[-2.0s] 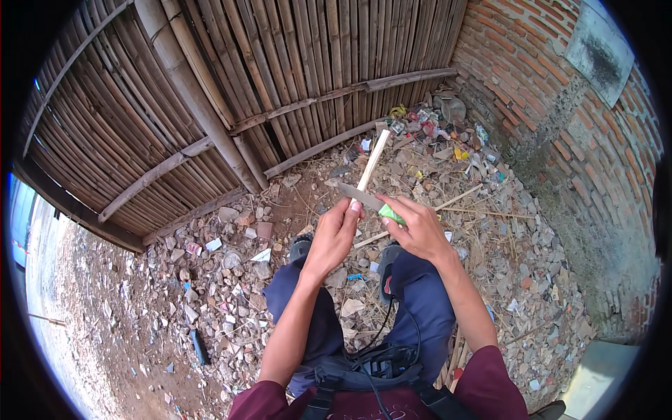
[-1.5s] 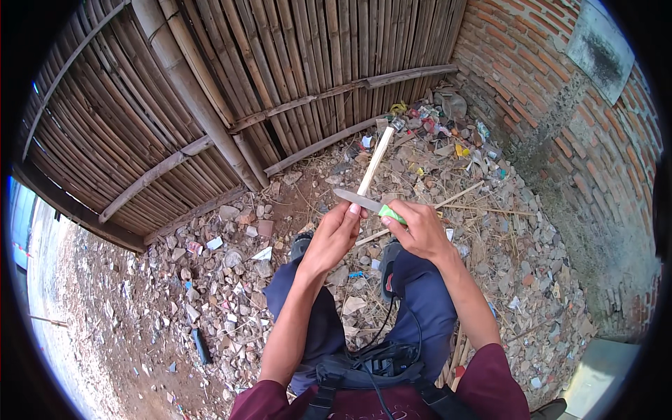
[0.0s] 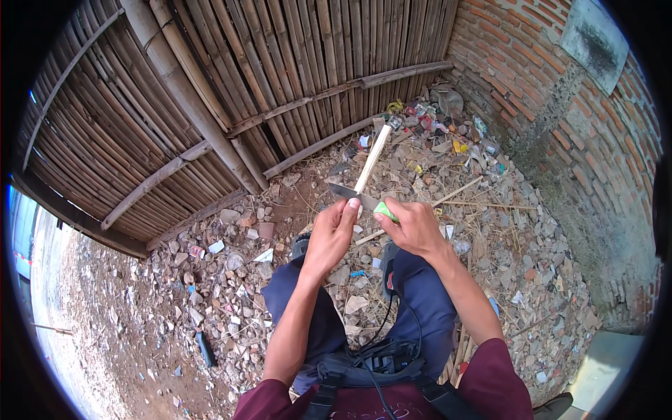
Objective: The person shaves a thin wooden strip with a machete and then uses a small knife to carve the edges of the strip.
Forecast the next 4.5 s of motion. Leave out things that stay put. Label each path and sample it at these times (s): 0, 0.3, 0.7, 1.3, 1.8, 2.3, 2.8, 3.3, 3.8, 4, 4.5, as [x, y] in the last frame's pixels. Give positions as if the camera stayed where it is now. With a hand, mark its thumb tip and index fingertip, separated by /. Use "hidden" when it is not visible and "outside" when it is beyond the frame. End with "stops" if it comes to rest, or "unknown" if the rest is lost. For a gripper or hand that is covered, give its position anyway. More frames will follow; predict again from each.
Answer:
thin pale wooden strip: [369, 167] [370, 167] [369, 166] [369, 165] [368, 166] [368, 165] [365, 164] [354, 179] [371, 178] stops
small knife with green handle: [375, 205] [377, 204] [378, 203] [377, 202] [377, 200] [377, 199] [376, 197] [405, 170] [375, 196] [376, 199] [406, 186]
left hand: [355, 201]/[350, 226] [356, 198]/[352, 224] [353, 200]/[352, 224] [354, 199]/[349, 221] [353, 197]/[349, 223] [351, 197]/[349, 224] [351, 195]/[348, 218] [345, 203]/[344, 231] [357, 211]/[357, 229] [357, 209]/[359, 226] [360, 207]/[361, 218]
right hand: [377, 217]/[391, 213] [378, 215]/[391, 212] [378, 214]/[390, 213] [377, 212]/[390, 211] [377, 210]/[390, 209] [378, 209]/[391, 209] [376, 207]/[391, 208] [404, 180]/[415, 185] [380, 208]/[388, 201] [382, 211]/[386, 201] [379, 194]/[382, 191]

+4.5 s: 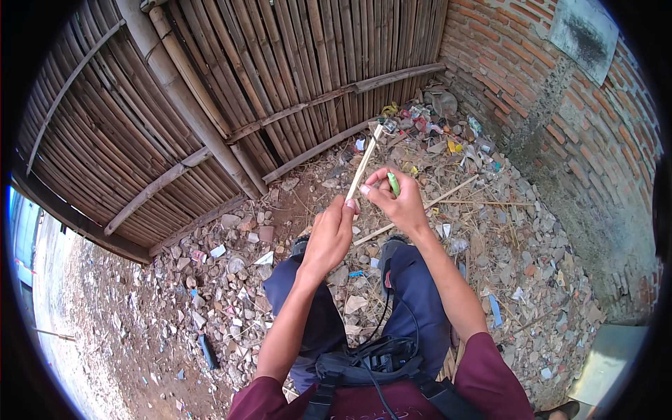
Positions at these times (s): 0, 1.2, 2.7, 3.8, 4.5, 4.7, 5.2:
thin pale wooden strip: [358, 176] [331, 204] [344, 193] [335, 177] [338, 176] [338, 178] [339, 188]
small knife with green handle: [393, 181] [437, 163] [350, 213] [342, 202] [347, 185] [348, 180] [366, 159]
left hand: [349, 202]/[351, 213] [325, 225]/[332, 243] [336, 225]/[340, 226] [329, 223]/[330, 215] [335, 224]/[333, 225] [335, 220]/[331, 221] [336, 232]/[332, 232]
right hand: [367, 190]/[370, 187] [419, 160]/[421, 157] [350, 224]/[360, 217] [334, 195]/[343, 205] [342, 176]/[352, 193] [344, 169]/[352, 188] [370, 154]/[370, 157]

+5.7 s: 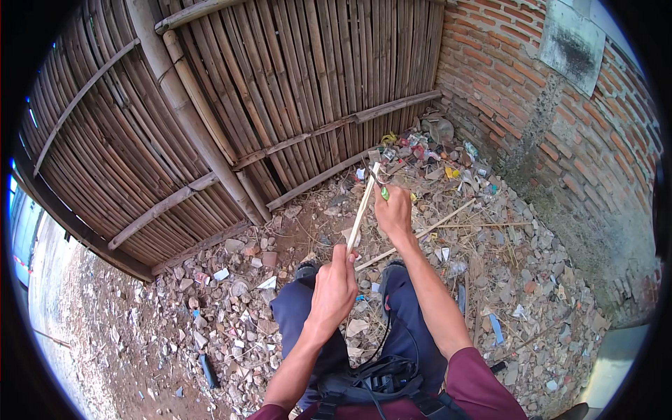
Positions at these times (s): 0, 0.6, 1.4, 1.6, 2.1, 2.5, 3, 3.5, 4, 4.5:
thin pale wooden strip: [359, 216] [352, 221] [333, 225] [332, 229] [335, 224] [358, 236] [336, 234] [319, 239] [350, 230] [345, 220]
small knife with green handle: [382, 190] [375, 182] [348, 218] [347, 219] [348, 216] [377, 178] [390, 179] [420, 193] [373, 229] [359, 226]
left hand: [351, 257]/[347, 257] [348, 271]/[349, 273] [330, 255]/[336, 255] [330, 255]/[334, 251] [333, 256]/[333, 252] [346, 279]/[343, 277] [323, 268]/[329, 271] [328, 244]/[321, 237] [347, 249]/[340, 257] [340, 246]/[338, 260]
right hand: [378, 187]/[376, 192] [385, 183]/[383, 186] [347, 206]/[351, 214] [344, 210]/[346, 214] [345, 202]/[351, 215] [380, 179]/[380, 192] [377, 176]/[368, 196] [395, 189]/[392, 197] [371, 226]/[373, 223] [357, 219]/[362, 222]

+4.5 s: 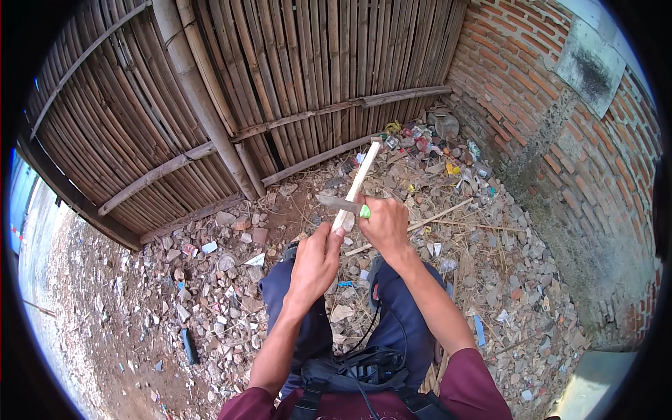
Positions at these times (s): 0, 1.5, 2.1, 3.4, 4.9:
thin pale wooden strip: [348, 202] [332, 184] [328, 193] [368, 224] [348, 223]
small knife with green handle: [360, 210] [347, 178] [401, 161] [413, 159] [370, 201]
left hand: [339, 228]/[335, 243] [329, 207]/[323, 212] [323, 213]/[318, 227] [348, 243]/[338, 252] [344, 244]/[333, 262]
right hand: [359, 203]/[363, 207] [350, 163]/[357, 187] [400, 159]/[403, 166] [409, 159]/[411, 171] [374, 191]/[377, 189]

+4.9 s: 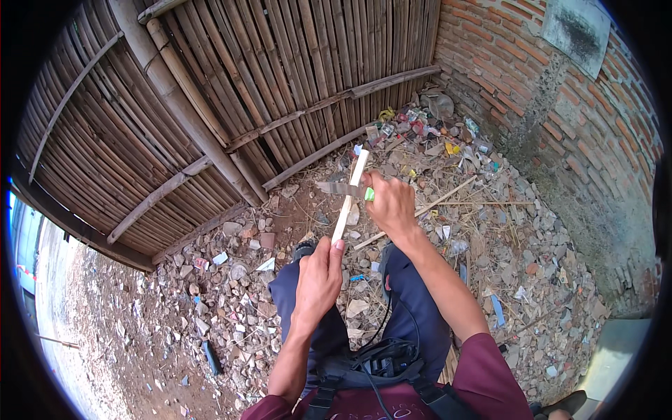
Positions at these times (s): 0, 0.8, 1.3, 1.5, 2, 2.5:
thin pale wooden strip: [342, 219] [324, 228] [345, 248] [322, 256] [301, 182] [326, 186]
small knife with green handle: [364, 193] [428, 142] [432, 202] [445, 212] [432, 254] [415, 265]
left hand: [340, 242]/[332, 260] [319, 259]/[315, 275] [337, 262]/[322, 274] [333, 258]/[320, 261] [321, 212]/[312, 184] [356, 213]/[351, 197]
right hand: [367, 182]/[370, 181] [414, 139]/[414, 153] [400, 201]/[397, 201] [416, 214]/[413, 216] [407, 256]/[392, 259] [388, 270]/[376, 259]

